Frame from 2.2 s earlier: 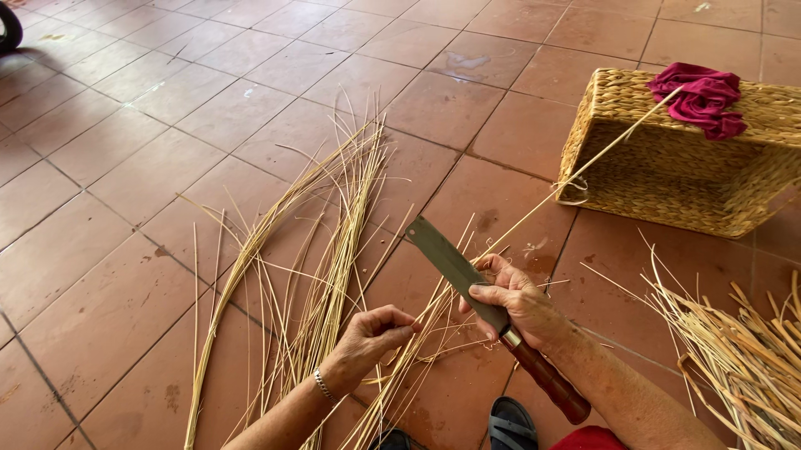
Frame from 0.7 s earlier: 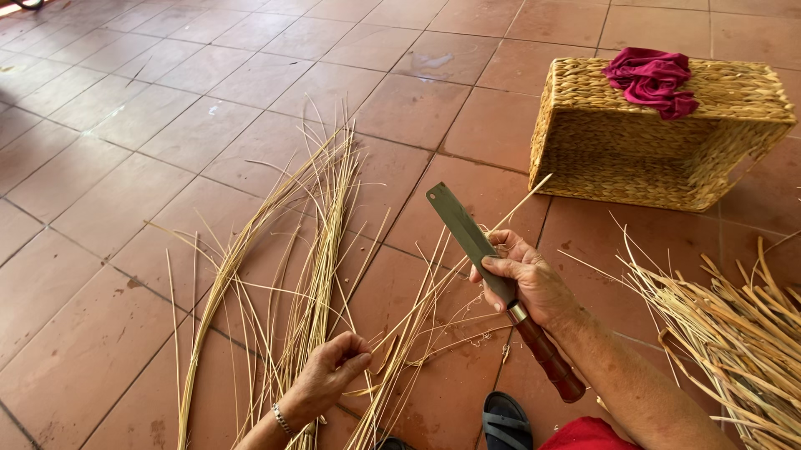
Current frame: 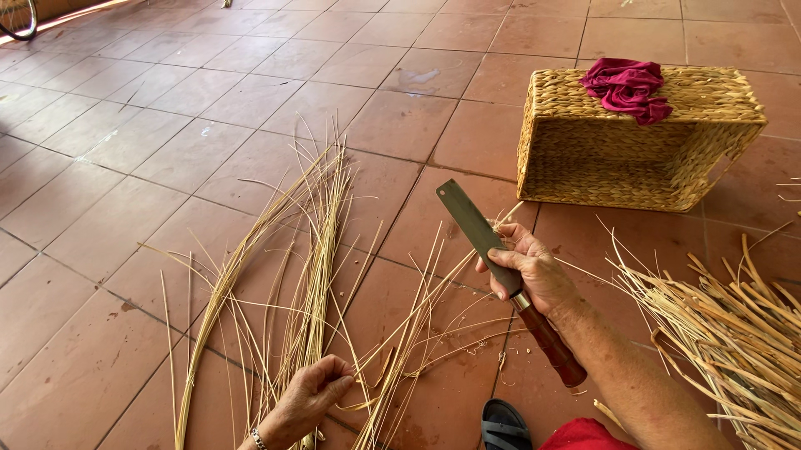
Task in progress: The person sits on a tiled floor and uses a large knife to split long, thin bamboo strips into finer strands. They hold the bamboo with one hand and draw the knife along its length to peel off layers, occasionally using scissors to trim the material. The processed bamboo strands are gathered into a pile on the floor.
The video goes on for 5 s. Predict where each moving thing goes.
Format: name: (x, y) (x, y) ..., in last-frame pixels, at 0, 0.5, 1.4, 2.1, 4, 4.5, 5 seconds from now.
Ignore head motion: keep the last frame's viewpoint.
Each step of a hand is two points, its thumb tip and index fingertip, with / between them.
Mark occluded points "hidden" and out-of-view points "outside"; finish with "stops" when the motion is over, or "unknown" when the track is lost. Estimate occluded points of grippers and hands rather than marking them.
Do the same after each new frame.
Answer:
large knife with wooden handle: (511, 283) (548, 257) (511, 282) (527, 266) (519, 283) (526, 298) (504, 303)
thin bamboo strip: (438, 285) (391, 280) (436, 290) (436, 293) hidden hidden hidden
left hand: (350, 380)/(352, 382) (340, 375)/(344, 381) (356, 383)/(357, 384) (349, 388)/(350, 392) outside/(459, 441) (304, 411)/(307, 408) (298, 406)/(299, 406)
right hand: (494, 250)/(491, 232) (539, 220)/(534, 206) (494, 249)/(493, 234) (514, 233)/(514, 218) (481, 249)/(478, 248) (493, 269)/(482, 263) (477, 281)/(468, 272)

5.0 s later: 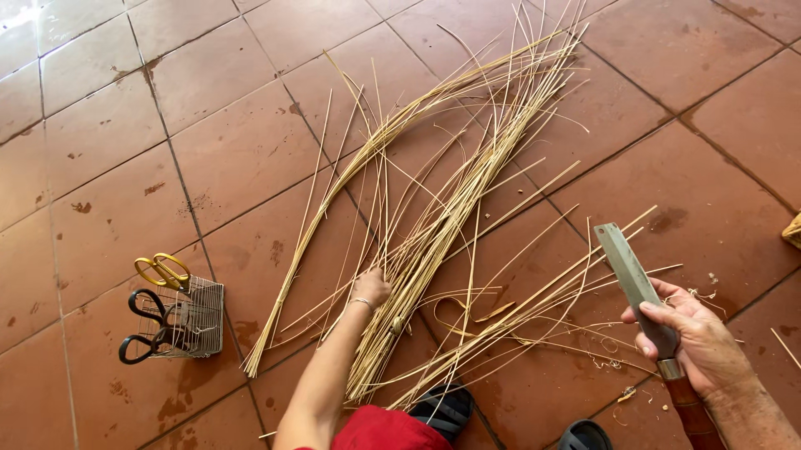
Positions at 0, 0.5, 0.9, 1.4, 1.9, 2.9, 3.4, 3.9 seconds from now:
large knife with wooden handle: (662, 346) (668, 352) (691, 348) (638, 382) (620, 381) (605, 373) (669, 368) (617, 372)
thin bamboo strip: hidden (358, 227) (433, 111) (733, 262) (696, 271) (720, 242) (708, 280) (695, 268)
left hand: (386, 283)/(385, 282) (309, 242)/(307, 244) (351, 196)/(354, 185) (574, 299)/(581, 292) (568, 319)/(571, 307) (549, 318)/(553, 310) (513, 314)/(508, 315) (537, 330)/(530, 325)
right hand: (649, 304)/(638, 284) (659, 304)/(648, 282) (697, 295)/(678, 260) (630, 336)/(622, 289) (613, 330)/(607, 304) (598, 326)/(598, 305) (678, 318)/(681, 298) (613, 324)/(615, 304)

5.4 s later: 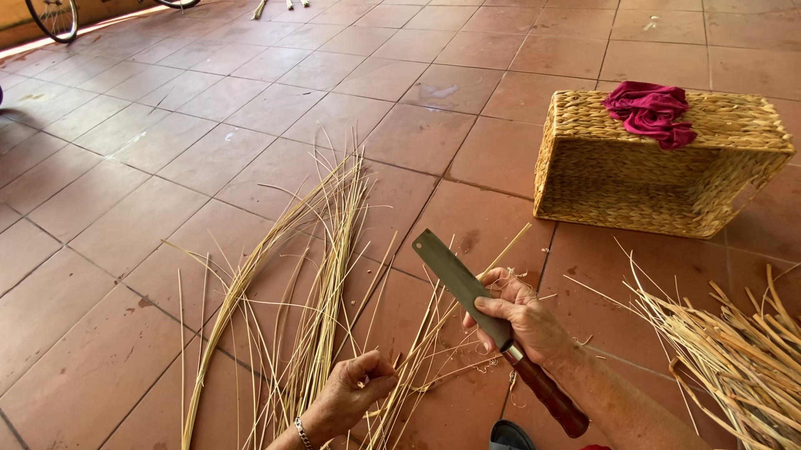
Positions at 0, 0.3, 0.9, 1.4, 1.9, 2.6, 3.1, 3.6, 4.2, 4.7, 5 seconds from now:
large knife with wooden handle: (501, 335) (516, 321) (592, 268) (484, 346) (474, 337) (468, 378) (486, 350) (475, 359) (487, 350) (492, 340) (484, 347)
thin bamboo strip: (451, 307) (454, 308) (296, 340) (349, 291) (462, 268) (471, 244) (478, 258) (472, 256) (476, 268) stops
left hand: (396, 380)/(390, 386) (388, 382)/(383, 385) (312, 320)/(311, 320) (322, 302)/(328, 295) (382, 328)/(393, 323) (418, 347)/(422, 342) (413, 365)/(415, 363) (412, 368)/(414, 359) (402, 379)/(397, 381) (392, 392)/(390, 389) (398, 365)/(397, 365)
right hand: (483, 296)/(481, 284) (503, 280)/(503, 268) (589, 225)/(580, 214) (460, 307)/(440, 283) (454, 300)/(437, 280) (438, 347)/(427, 326) (460, 312)/(454, 299) (449, 325)/(446, 308) (465, 309)/(464, 297) (474, 301)/(474, 289) (465, 313)/(456, 293)

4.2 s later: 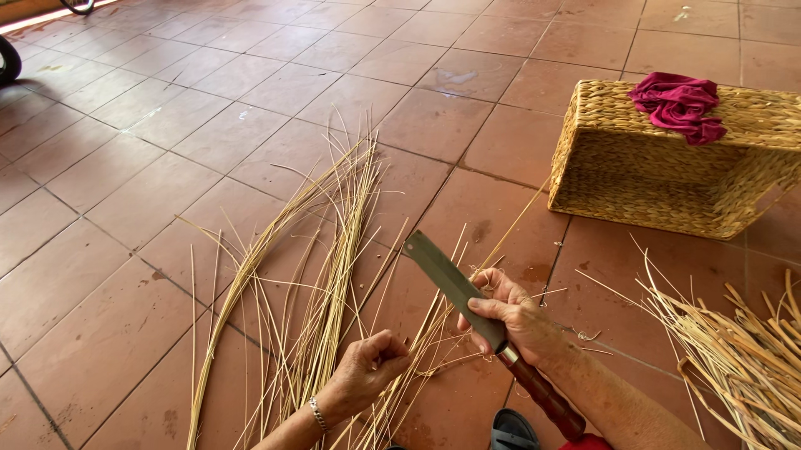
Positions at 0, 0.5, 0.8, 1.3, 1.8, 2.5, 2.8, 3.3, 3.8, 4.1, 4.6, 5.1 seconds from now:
large knife with wooden handle: (496, 339) (501, 330) (492, 336) (474, 360) (489, 345) (522, 317) (534, 307) (571, 281) (492, 347) (479, 352) (473, 367) (476, 360)
thin bamboo strip: (488, 257) (489, 262) (488, 259) (478, 265) (485, 269) (468, 290) (463, 295) (443, 303) (453, 255) (462, 273) (450, 269) (452, 282)
left hand: (408, 363)/(402, 364) (397, 375)/(395, 372) (405, 349)/(404, 349) (416, 353)/(415, 354) (406, 364)/(405, 365) (374, 379)/(372, 383) (361, 384)/(360, 383) (345, 379)/(345, 377) (388, 352)/(388, 352) (394, 359)/(394, 361) (412, 365)/(413, 355) (408, 372)/(408, 372)
right hand: (475, 298)/(475, 285) (484, 290)/(485, 278) (475, 301)/(467, 281) (448, 325)/(446, 314) (468, 306)/(470, 293) (510, 276)/(510, 265) (526, 267)/(523, 255) (575, 238)/(570, 228) (466, 307)/(451, 286) (455, 316)/(447, 298) (444, 335)/(437, 318) (449, 324)/(443, 309)

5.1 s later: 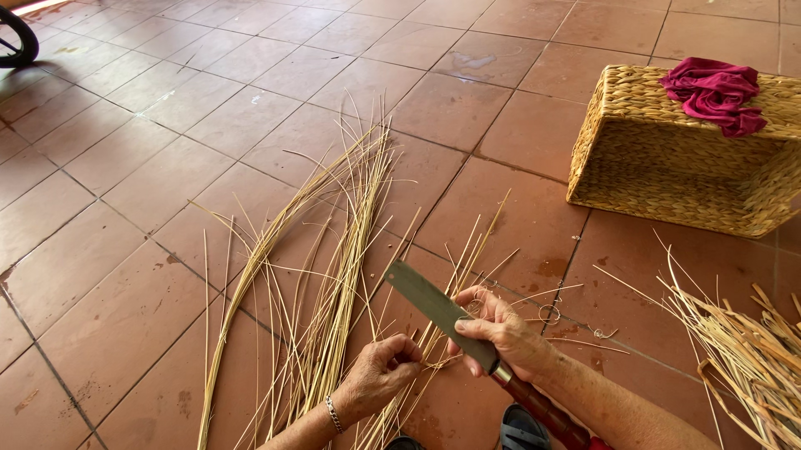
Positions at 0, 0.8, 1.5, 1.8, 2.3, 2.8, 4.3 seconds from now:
large knife with wooden handle: (488, 356) (507, 342) (509, 344) (524, 331) (568, 299) (581, 311) (501, 352)
thin bamboo strip: (466, 275) (474, 294) (468, 303) (471, 305) (456, 314) (434, 243) hidden
left hand: (417, 365)/(418, 364) (411, 374)/(407, 374) (400, 380)/(396, 379) (400, 382)/(396, 379) (386, 389)/(380, 390) (405, 314)/(402, 308) (393, 330)/(395, 333)
right hand: (462, 319)/(455, 303) (484, 304)/(484, 294) (486, 306)/(485, 292) (502, 293)/(501, 283) (564, 256)/(559, 249) (576, 268)/(564, 260) (470, 320)/(454, 300)

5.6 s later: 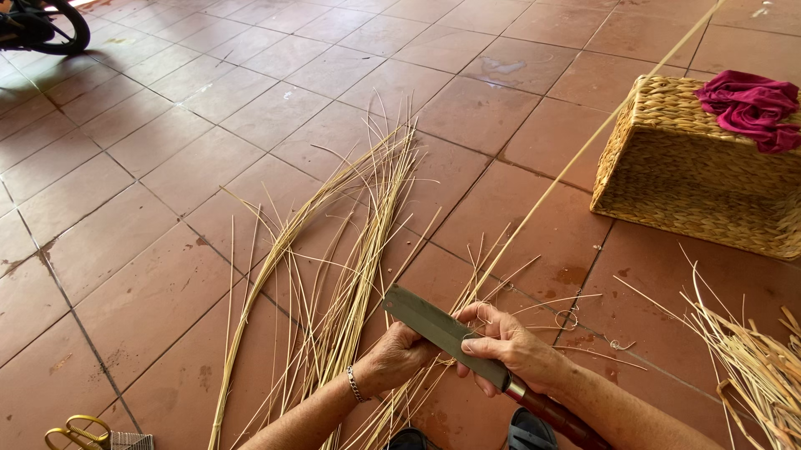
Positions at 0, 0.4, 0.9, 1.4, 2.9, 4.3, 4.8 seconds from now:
large knife with wooden handle: (497, 375) (497, 372) (515, 354) (510, 347) (494, 368) (513, 345) (535, 326)
long thin bamboo strip: (569, 165) (583, 167) (611, 171) (631, 175) (551, 195) (529, 249) (532, 260)
left hand: (446, 346)/(456, 341) (443, 346)/(454, 340) (438, 357)/(442, 362) (430, 355)/(435, 353) (434, 353)/(435, 348) (419, 362)/(416, 359) (389, 375)/(387, 375)
right hand: (467, 341)/(456, 322) (470, 337)/(462, 321) (492, 314)/(488, 299) (492, 309)/(489, 296) (468, 334)/(459, 316) (497, 303)/(494, 291) (525, 286)/(522, 272)

